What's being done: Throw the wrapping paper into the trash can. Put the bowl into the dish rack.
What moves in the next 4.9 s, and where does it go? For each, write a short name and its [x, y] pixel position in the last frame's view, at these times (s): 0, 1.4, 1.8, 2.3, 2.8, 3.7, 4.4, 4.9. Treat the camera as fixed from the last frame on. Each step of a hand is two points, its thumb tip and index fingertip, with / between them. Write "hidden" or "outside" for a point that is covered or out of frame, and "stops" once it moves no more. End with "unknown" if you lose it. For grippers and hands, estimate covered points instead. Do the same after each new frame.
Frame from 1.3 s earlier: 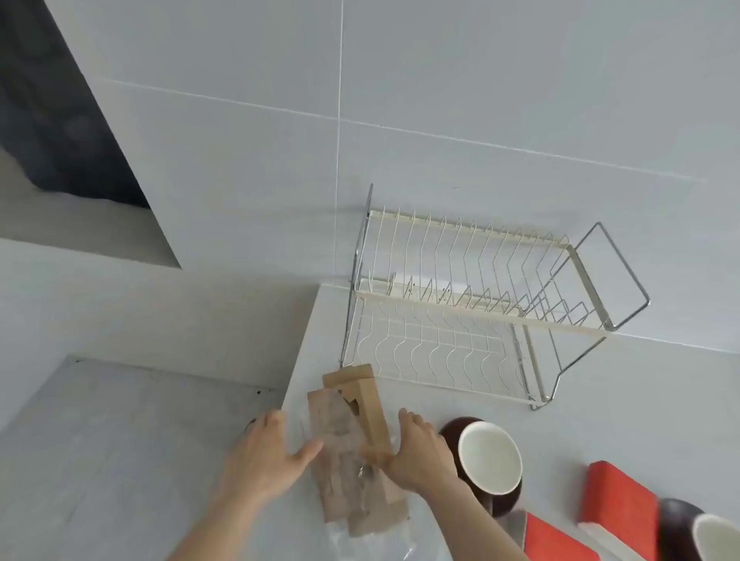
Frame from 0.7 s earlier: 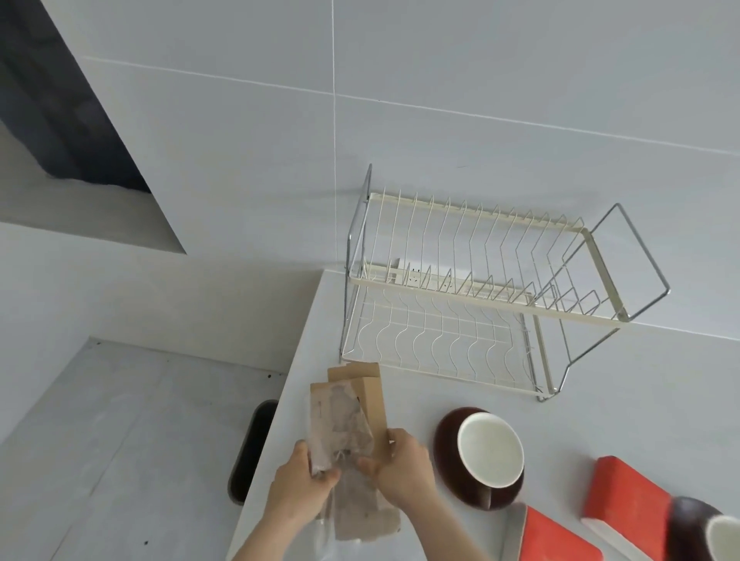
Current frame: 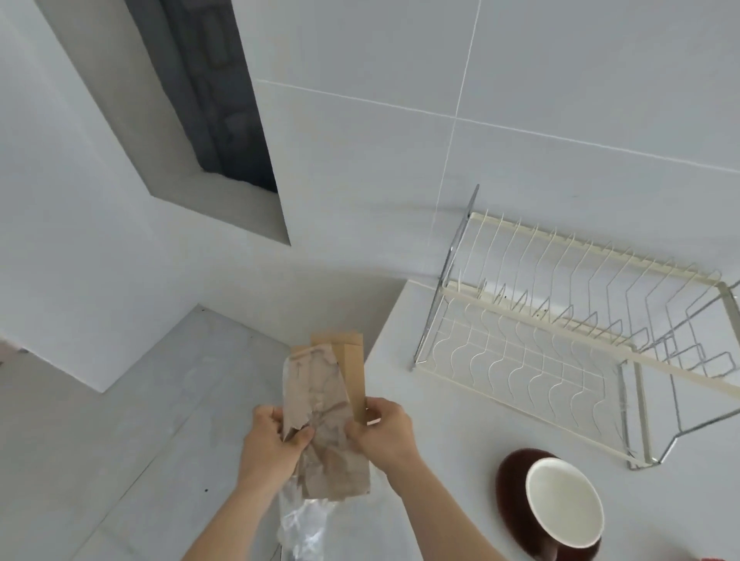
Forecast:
brown paper and clear plastic wrapping: [327, 422] [343, 481] [332, 462] [332, 462] [332, 462] hidden hidden hidden
left hand: [311, 431]/[284, 420] [309, 464]/[305, 459] [305, 448]/[301, 438] [282, 414]/[284, 395] [295, 353]/[299, 330] [517, 466]/[504, 417] [534, 489]/[503, 455] [542, 494]/[535, 499]
right hand: [351, 428]/[349, 414] [331, 440]/[333, 437] [331, 425]/[341, 419] [306, 408]/[320, 388] [321, 368]/[337, 346] [589, 498]/[617, 477] [598, 519]/[625, 552] [606, 518]/[631, 550]

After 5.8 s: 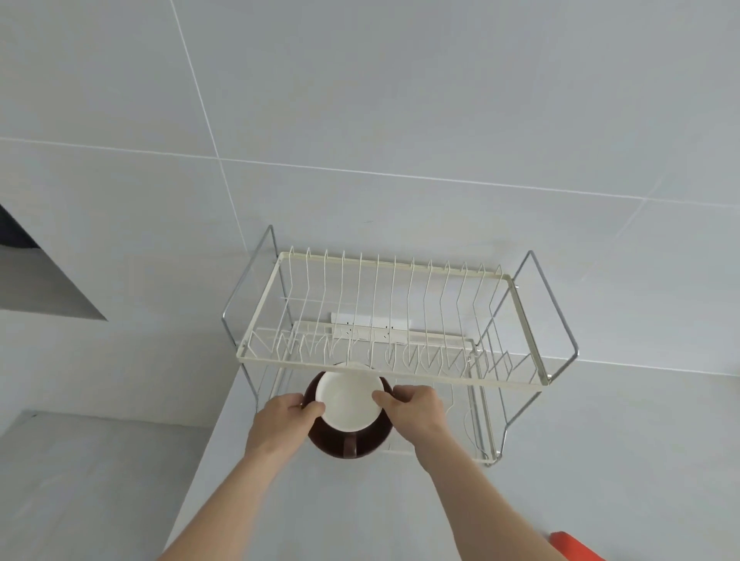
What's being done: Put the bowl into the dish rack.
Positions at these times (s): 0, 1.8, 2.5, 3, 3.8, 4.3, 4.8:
brown and white cup with saucer: [349, 408] [340, 351] stops
left hand: [320, 408]/[315, 425] [316, 344]/[320, 308] [327, 334]/[315, 306] [353, 378]/[328, 336] [418, 511]/[394, 428] outside/[516, 523] outside
right hand: [378, 396]/[396, 416] [357, 338]/[387, 318] [357, 338]/[384, 309] [385, 387]/[416, 348] [466, 527]/[512, 467] outside outside

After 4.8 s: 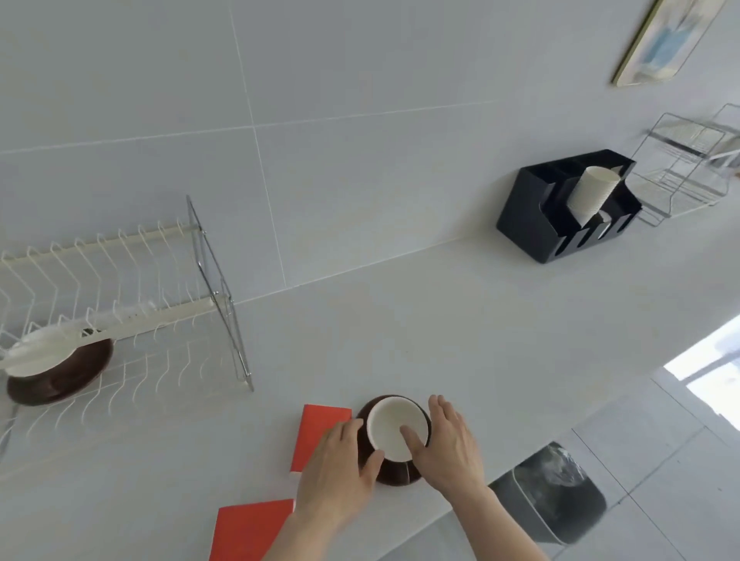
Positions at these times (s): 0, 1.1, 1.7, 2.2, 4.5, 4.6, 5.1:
brown and white cup with saucer: [395, 436] [393, 436] [332, 394] [192, 415] [168, 325] stops
left hand: [380, 447]/[361, 415] [367, 418]/[350, 419] [297, 386]/[298, 398] [136, 415]/[130, 445] [127, 316]/[118, 294] [126, 317]/[118, 292] unknown
right hand: [404, 423]/[435, 393] [420, 416]/[436, 435] [355, 374]/[367, 387] [207, 392]/[223, 406] [170, 302]/[180, 275] [168, 300]/[179, 271] unknown

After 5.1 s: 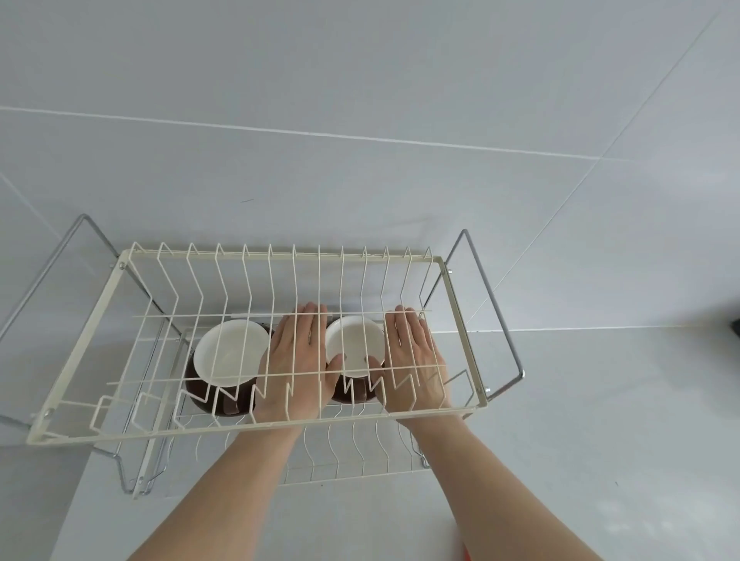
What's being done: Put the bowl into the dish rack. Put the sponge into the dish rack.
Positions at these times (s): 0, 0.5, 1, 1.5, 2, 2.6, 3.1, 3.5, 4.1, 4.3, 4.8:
red and white sponge: outside outside outside outside outside outside outside outside [474, 543] [497, 495] [455, 266]
red and white sponge: outside outside outside outside outside outside outside outside [574, 504] [604, 453] [669, 288]

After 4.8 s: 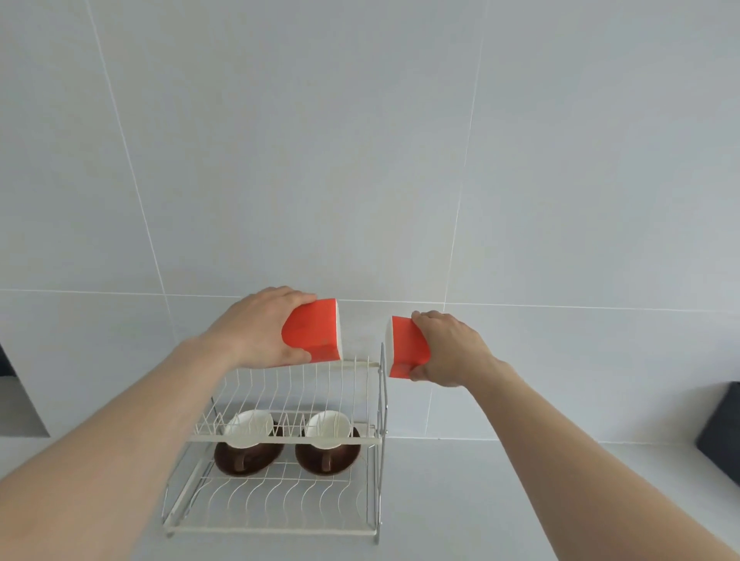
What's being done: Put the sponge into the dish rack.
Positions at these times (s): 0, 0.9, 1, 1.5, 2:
red and white sponge: [310, 330] [239, 372] [240, 374] [244, 381] [241, 380]
red and white sponge: [413, 347] [277, 356] stops
left hand: [313, 359]/[316, 294] [247, 400]/[260, 354] [248, 403]/[261, 357] [252, 408]/[266, 363] [248, 405]/[260, 365]
right hand: [406, 373]/[415, 326] [313, 408]/[325, 373] [315, 412]/[325, 377] [316, 415]/[326, 373] [315, 409]/[322, 374]

